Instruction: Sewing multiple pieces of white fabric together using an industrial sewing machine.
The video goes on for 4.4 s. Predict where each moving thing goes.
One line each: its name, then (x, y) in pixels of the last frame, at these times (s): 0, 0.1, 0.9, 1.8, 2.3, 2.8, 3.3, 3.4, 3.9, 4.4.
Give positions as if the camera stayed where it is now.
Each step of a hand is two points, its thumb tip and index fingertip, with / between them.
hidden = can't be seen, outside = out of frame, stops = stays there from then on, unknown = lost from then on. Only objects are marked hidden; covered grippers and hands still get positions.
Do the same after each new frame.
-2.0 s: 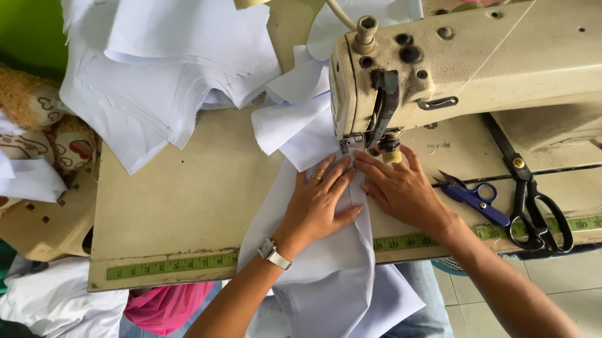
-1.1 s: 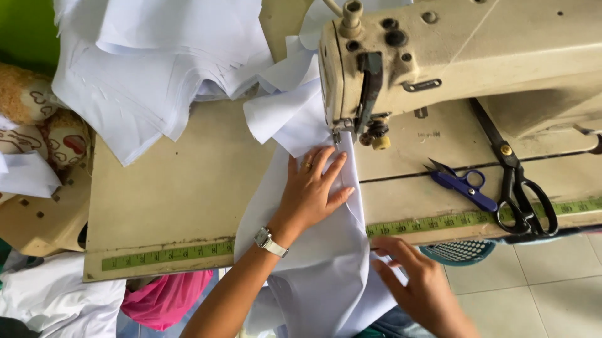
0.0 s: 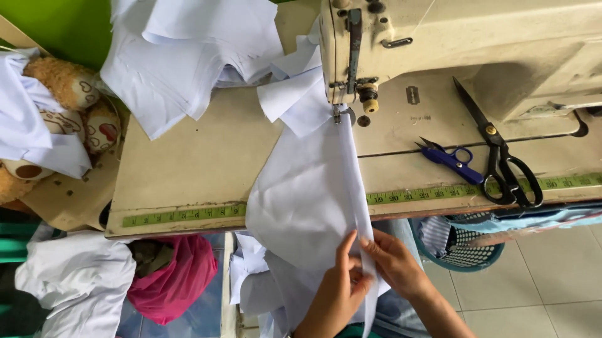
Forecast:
white fabric sleeve piece: (310, 207) (310, 203) (309, 203) (305, 196) (303, 186) (306, 192) (315, 194) (316, 193) (310, 193) (305, 180)
left hand: (370, 281)/(351, 232) (345, 249)/(327, 211) (338, 217)/(354, 193) (330, 187)/(347, 164) (331, 162)/(346, 141) (307, 269)/(281, 258) (367, 271)/(362, 276) (371, 269)/(365, 288) (366, 275)/(360, 260) (333, 231)/(342, 225)
right hand: (361, 240)/(349, 240) (359, 244)/(349, 248) (351, 249)/(344, 254) (352, 261)/(344, 268) (356, 250)/(350, 245) (362, 259)/(358, 271) (376, 264)/(375, 266) (376, 264)/(374, 268) (373, 271)/(361, 263) (367, 273)/(355, 261)

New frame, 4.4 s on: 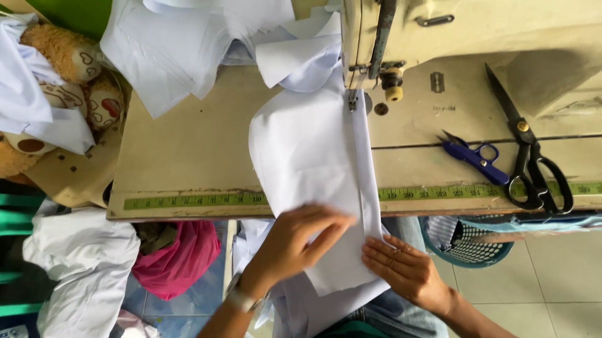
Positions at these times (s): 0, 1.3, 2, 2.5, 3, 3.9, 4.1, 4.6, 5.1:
blue thread snips: (475, 160) (475, 160) (475, 160) (475, 160) (475, 160) (475, 160) (475, 160) (460, 150) (383, 147)
white fabric sleeve piece: (315, 169) (321, 129) (318, 101) (315, 88) (315, 84) (316, 73) (314, 70) (306, 62) (274, 76)
left hand: (344, 228)/(354, 222) (338, 161)/(356, 143) (341, 155)/(353, 140) (340, 147)/(355, 131) (340, 147)/(353, 139) (329, 121)/(345, 115) (326, 114)/(343, 109) (335, 77)/(336, 72) (283, 78)/(278, 90)
right hand: (377, 271)/(365, 258) (354, 227)/(350, 192) (351, 196)/(350, 160) (351, 178)/(353, 148) (358, 164)/(357, 141) (352, 128)/(361, 118) (352, 125)/(359, 111) (447, 152)/(465, 130) (369, 150)/(380, 125)

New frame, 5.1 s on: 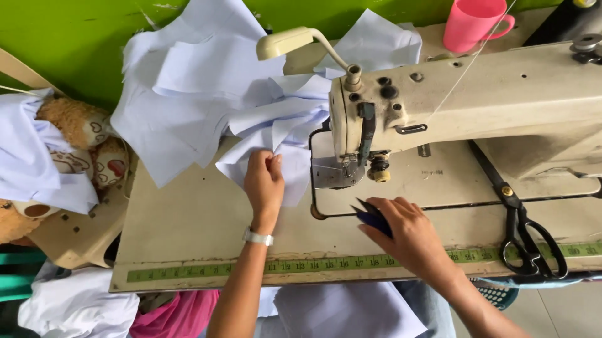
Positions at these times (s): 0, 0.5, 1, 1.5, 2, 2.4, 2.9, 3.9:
blue thread snips: (374, 220) (354, 227) (409, 214) (385, 244) (327, 287) (306, 304) (404, 228) (436, 227)
white fabric sleeve piece: (268, 155) (292, 190) (282, 257) (299, 305) outside outside outside (366, 284)
white fabric sleeve piece: (277, 113) (277, 113) (277, 113) (277, 113) (277, 113) (277, 113) (277, 113) (261, 50)
left hand: (277, 156)/(273, 167) (270, 213)/(267, 220) outside (323, 251)/(323, 222) outside outside outside (270, 112)/(265, 91)
right hand: (360, 228)/(370, 202) (346, 232)/(351, 209) (400, 219)/(412, 201) (376, 252)/(380, 227) (333, 285)/(321, 273) (311, 293)/(299, 293) (393, 241)/(403, 216) (376, 253)/(375, 245)

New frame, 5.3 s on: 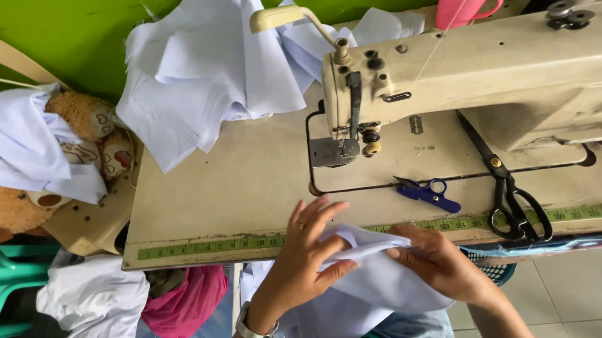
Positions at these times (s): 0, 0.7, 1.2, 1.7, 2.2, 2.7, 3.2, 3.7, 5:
white fabric sleeve piece: (376, 277) (380, 263) (336, 271) (301, 213) (296, 202) (296, 194) (297, 183) (299, 184) (298, 194)
left hand: (358, 264)/(345, 250) (374, 252)/(365, 250) (279, 258)/(272, 264) (337, 206)/(343, 183) (335, 194)/(339, 172) (340, 193)/(343, 168) (339, 181)/(344, 156) (338, 180)/(346, 155) (338, 191)/(346, 163)
right hand: (389, 252)/(375, 251) (392, 252)/(388, 240) (406, 239)/(400, 239) (350, 183)/(352, 172) (357, 174)/(350, 165) (362, 177)/(351, 166) (359, 164)/(349, 154) (360, 163)/(348, 154) (365, 175)/(352, 168)

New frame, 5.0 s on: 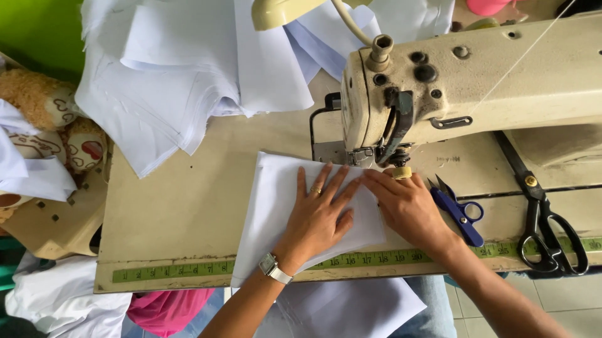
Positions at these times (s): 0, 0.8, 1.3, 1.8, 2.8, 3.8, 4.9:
white fabric sleeve piece: (301, 214) (305, 203) (304, 200) (308, 203) (313, 209) (301, 177) (290, 152)
left hand: (349, 212)/(361, 179) (350, 199)/(358, 169) (351, 195)/(359, 166) (361, 221)/(363, 213) (357, 228)/(364, 232) (341, 226)/(356, 209) (329, 185)/(347, 172)
right hand: (381, 193)/(366, 184) (409, 187)/(398, 169) unknown

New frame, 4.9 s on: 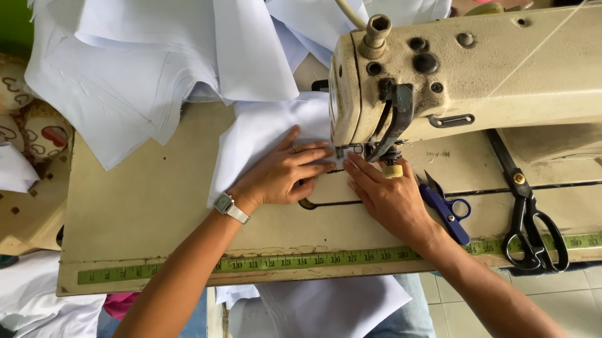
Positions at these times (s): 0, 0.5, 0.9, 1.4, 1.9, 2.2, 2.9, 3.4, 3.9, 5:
blue thread snips: (445, 212) (445, 212) (445, 212) (445, 212) (445, 212) (445, 212) (291, 223) (425, 243) stops
white fabric sleeve piece: (273, 146) (273, 137) (272, 138) (269, 174) stops
white fabric sleeve piece: (252, 54) (252, 54) (252, 54) (250, 26) (243, 279) (236, 275) (260, 272) (303, 312) (466, 309) (380, 307)
white fabric sleeve piece: (303, 26) (303, 26) (303, 26) (303, 26) (303, 26) (303, 26) (303, 26) (303, 26) (303, 26) (286, 37)
left hand: (315, 181)/(334, 168) (314, 166)/(332, 156) (314, 168)/(332, 158) (242, 25)/outside (162, 305)/(168, 305) (214, 263)/(197, 244) (263, 244)/(256, 246) (306, 315)/(303, 316) outside (234, 31)/(228, 5)
right hand: (353, 185)/(344, 166) (599, 189)/outside unknown

